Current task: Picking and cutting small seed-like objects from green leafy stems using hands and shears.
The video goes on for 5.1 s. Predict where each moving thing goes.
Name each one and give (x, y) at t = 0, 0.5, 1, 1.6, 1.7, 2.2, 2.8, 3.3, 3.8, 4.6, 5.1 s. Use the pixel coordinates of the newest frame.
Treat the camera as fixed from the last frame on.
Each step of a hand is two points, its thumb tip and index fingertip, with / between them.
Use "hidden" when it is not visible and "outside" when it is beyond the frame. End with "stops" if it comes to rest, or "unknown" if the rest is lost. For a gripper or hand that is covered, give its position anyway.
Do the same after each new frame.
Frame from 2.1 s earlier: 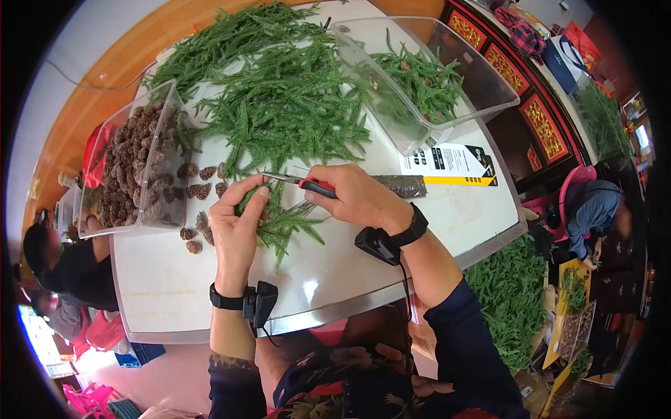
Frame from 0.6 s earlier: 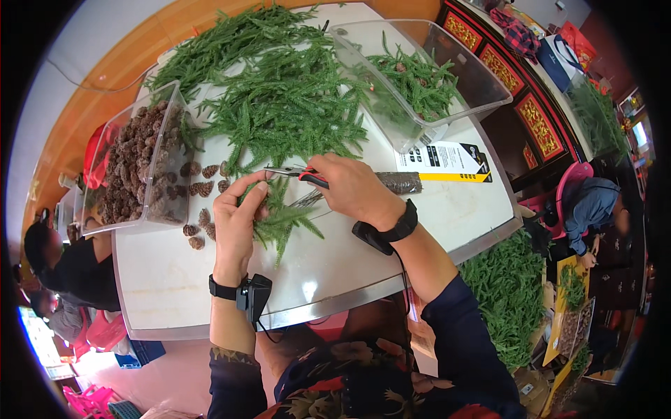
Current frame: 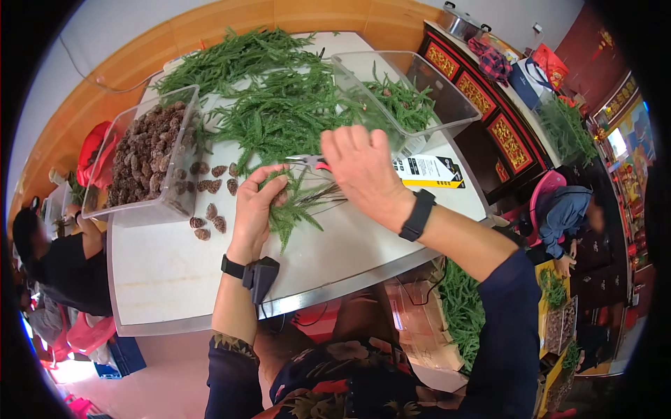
red and black pliers: (318, 162) (331, 189) (334, 196) (339, 197) (340, 198) (345, 197) (350, 196) (346, 195) (348, 193) (347, 191) (352, 201)
green sprig with pine cone: (280, 193) (269, 205) (283, 204) (295, 202) (297, 202) (310, 205) (312, 207) (310, 208) (313, 208) (312, 209) (312, 219)
left hand: (282, 178)/(285, 168) (278, 197)/(276, 179) (291, 196)/(292, 184) (304, 190)/(302, 184) (304, 192)/(304, 187) (313, 190)/(313, 186) (311, 189)/(311, 188) (311, 191)/(313, 191) (312, 190)/(318, 187) (312, 194)/(317, 189) (314, 198)/(322, 191)
right hand: (344, 157)/(334, 138) (335, 217)/(332, 193) (341, 223)/(332, 201) (348, 227)/(339, 200) (350, 228)/(341, 201) (358, 222)/(358, 206) (355, 218)/(358, 200) (355, 211)/(356, 193) (355, 212)/(355, 191) (353, 212)/(352, 193) (359, 217)/(355, 196)

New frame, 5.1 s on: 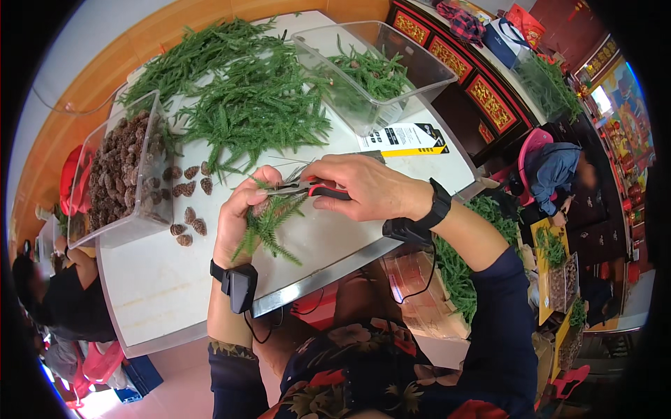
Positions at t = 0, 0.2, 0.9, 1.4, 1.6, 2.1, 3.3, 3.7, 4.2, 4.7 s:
red and black pliers: (309, 189) (306, 187) (314, 180) (302, 183) (298, 183) (308, 179) (350, 198) (342, 199) (367, 180) (367, 180)
green sprig with pine cone: (265, 217) (264, 217) (275, 199) (270, 187) (268, 187) (281, 191) (294, 196) (284, 219) (249, 288) (184, 284)
left hand: (262, 193)/(273, 182) (258, 194)/(274, 181) (272, 179)/(274, 170) (283, 176)/(278, 175) (278, 174)/(273, 172) (286, 176)/(282, 173) (284, 187)/(285, 170) (274, 195)/(280, 182) (236, 272)/(243, 255) (165, 269)/(174, 268)
right hand: (320, 206)/(312, 182) (315, 202)/(306, 179) (322, 199)/(325, 177) (315, 198)/(319, 180) (313, 197)/(317, 181) (319, 193)/(326, 178) (363, 226)/(368, 198) (353, 240)/(352, 208) (241, 300)/(253, 286) (185, 288)/(198, 286)

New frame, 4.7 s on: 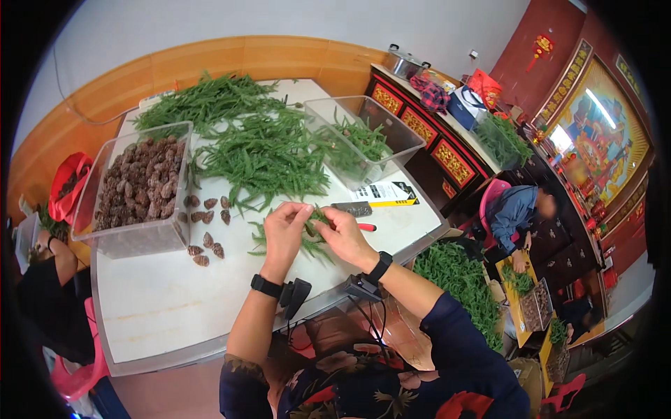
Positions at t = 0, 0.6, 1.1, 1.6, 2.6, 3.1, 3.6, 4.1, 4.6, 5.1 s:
green sprig with pine cone: (312, 222) (348, 188) hidden hidden hidden hidden hidden hidden hidden hidden
small brown pine cone: (225, 216) (225, 216) hidden hidden (262, 212) (262, 213) (262, 213) (269, 211) (261, 212) (265, 216)
left hand: (309, 209)/(308, 212) (324, 191)/(317, 190) (281, 187)/(274, 185) (283, 189)/(277, 187) (320, 166)/(310, 152) (320, 164)/(311, 152) (321, 166)/(314, 157) (325, 163)/(320, 156) (316, 156)/(317, 155) (323, 157)/(326, 157)
right hand: (311, 226)/(318, 227) (352, 179)/(349, 179) (367, 162)/(364, 156) (335, 186)/(337, 184) (332, 157)/(333, 155) (328, 161)/(329, 157) (330, 161)/(330, 157) (331, 160)/(333, 156) (335, 160)/(336, 157) (340, 160)/(341, 157)

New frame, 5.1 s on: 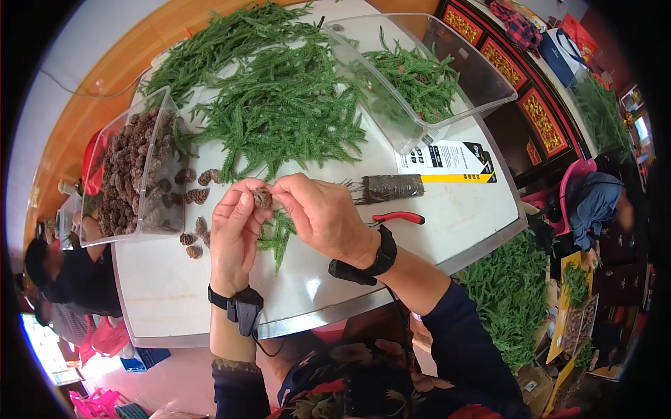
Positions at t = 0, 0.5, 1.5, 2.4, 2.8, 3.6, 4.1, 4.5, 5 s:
small brown pine cone: (262, 198) (265, 199) (278, 199) (274, 199) (275, 198) (278, 211) (278, 215) (269, 212) (276, 214)
thin piece of wire: (272, 194) (274, 193) (291, 194) (287, 193) (285, 192) (284, 206) (288, 202) (282, 194) (287, 192)
left hand: (240, 190)/(258, 181) (248, 193)/(265, 178) (271, 203)/(279, 174) (268, 203)/(272, 182) (265, 198)/(273, 181) (264, 208)/(278, 197) (265, 204)/(278, 200) (252, 201)/(266, 196) (263, 200)/(272, 200)
right hand: (281, 196)/(282, 191) (282, 195)/(284, 190) (302, 192)/(299, 189) (296, 191)/(290, 188) (297, 191)/(296, 186) (299, 212)/(299, 208) (297, 198)/(299, 190) (298, 191)/(297, 185) (296, 184)/(289, 182)

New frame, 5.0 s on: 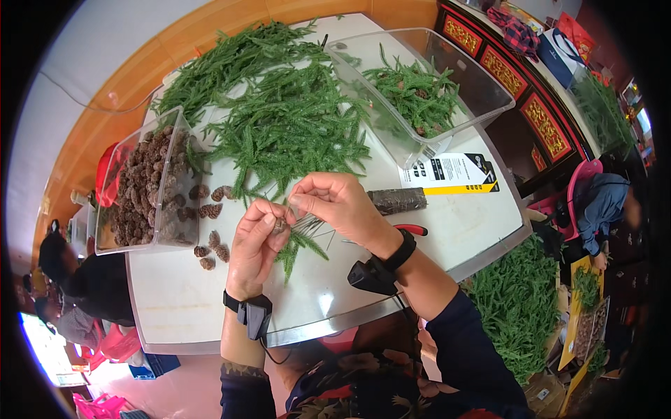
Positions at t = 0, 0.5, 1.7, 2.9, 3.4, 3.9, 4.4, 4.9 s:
small brown pine cone: (278, 224) (282, 224) (282, 228) (292, 222) (298, 224) (301, 225) (290, 219) (256, 227)
thin piece of wire: (286, 206) (287, 205) (286, 217) (285, 202) (292, 211) (290, 211) (283, 203) (249, 217)
left hand: (267, 213)/(275, 213) (274, 215)/(282, 214) (270, 219)/(276, 217) (291, 219)/(279, 196) (292, 219)/(296, 210) (296, 219)/(304, 220) (286, 216)/(294, 216) (258, 227)/(263, 216)
right hand: (293, 200)/(288, 198) (296, 205)/(292, 196) (296, 214)/(293, 211) (298, 207)/(292, 211) (299, 214)/(293, 216) (300, 213)/(294, 213) (293, 206)/(284, 205) (258, 215)/(252, 216)

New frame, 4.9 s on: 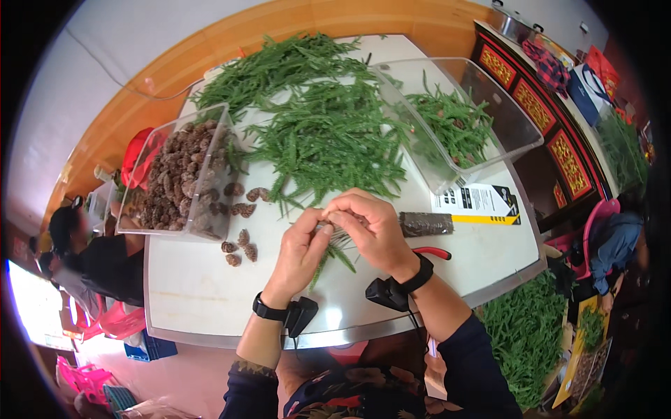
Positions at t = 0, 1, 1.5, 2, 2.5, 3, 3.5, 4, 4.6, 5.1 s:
small brown pine cone: (324, 227) hidden hidden hidden hidden hidden (339, 218) (336, 213) (342, 214) (336, 217)
thin piece of wire: (322, 217) (325, 216) (329, 213) (334, 212) (339, 211) (340, 211) (347, 207) (345, 203) stops
left hand: (326, 227)/(331, 219) (321, 224)/(326, 220) (323, 217)/(327, 222) (325, 217)/(334, 219) (337, 217)/(346, 217) (339, 217)/(344, 207) (345, 222)/(344, 208) (338, 216)/(335, 205) (340, 216)/(340, 207) (335, 219)/(338, 211)
right hand: (334, 216)/(328, 216) (334, 212)/(329, 211) (335, 218)/(335, 213) (344, 215)/(342, 209) (345, 216)/(341, 208) (346, 212)/(345, 210) (353, 206)/(350, 207) (351, 208)/(348, 209) (352, 210)/(351, 210) (347, 210)/(348, 204)

